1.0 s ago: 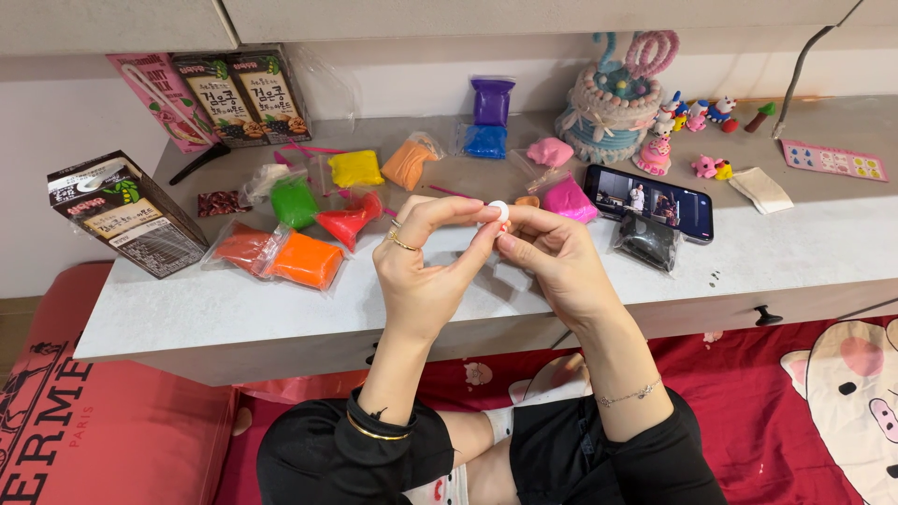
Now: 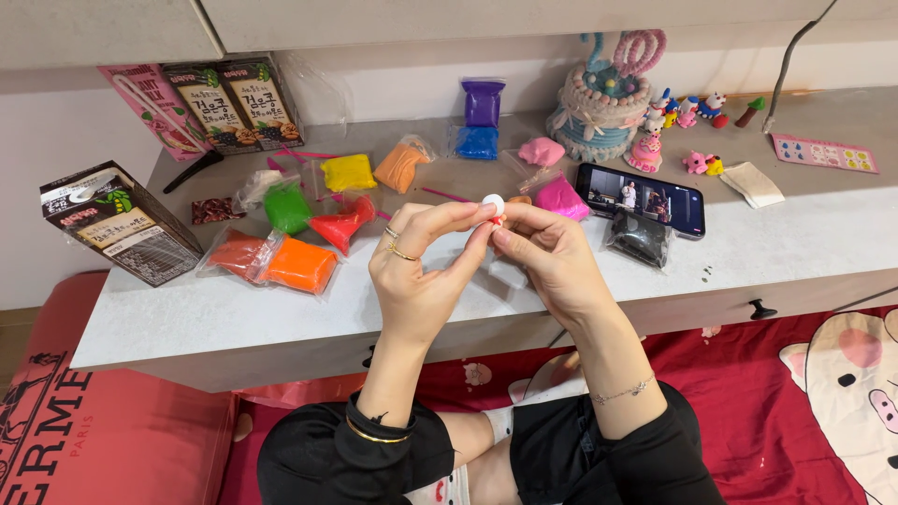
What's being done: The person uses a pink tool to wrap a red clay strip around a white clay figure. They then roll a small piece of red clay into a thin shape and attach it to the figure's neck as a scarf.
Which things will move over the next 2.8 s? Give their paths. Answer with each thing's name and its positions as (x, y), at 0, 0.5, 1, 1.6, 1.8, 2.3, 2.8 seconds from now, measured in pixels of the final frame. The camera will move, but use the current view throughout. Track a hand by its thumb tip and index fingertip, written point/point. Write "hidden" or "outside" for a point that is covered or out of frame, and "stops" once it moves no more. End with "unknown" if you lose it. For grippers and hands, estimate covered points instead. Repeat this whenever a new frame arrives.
white clay snowman with red scarf: (494, 210) (494, 211) (492, 212) (488, 215) (499, 224) (501, 228) (501, 231)
left hand: (490, 219)/(481, 208) (484, 227)/(468, 178) (495, 238)/(493, 185) (499, 235)/(485, 188) (509, 244)/(497, 198) (510, 248)/(500, 205) (511, 252)/(501, 208)
right hand: (490, 230)/(481, 209) (494, 228)/(484, 207) (494, 232)/(484, 206) (521, 214)/(543, 163) (514, 214)/(550, 163) (516, 216)/(558, 169) (513, 215)/(554, 172)

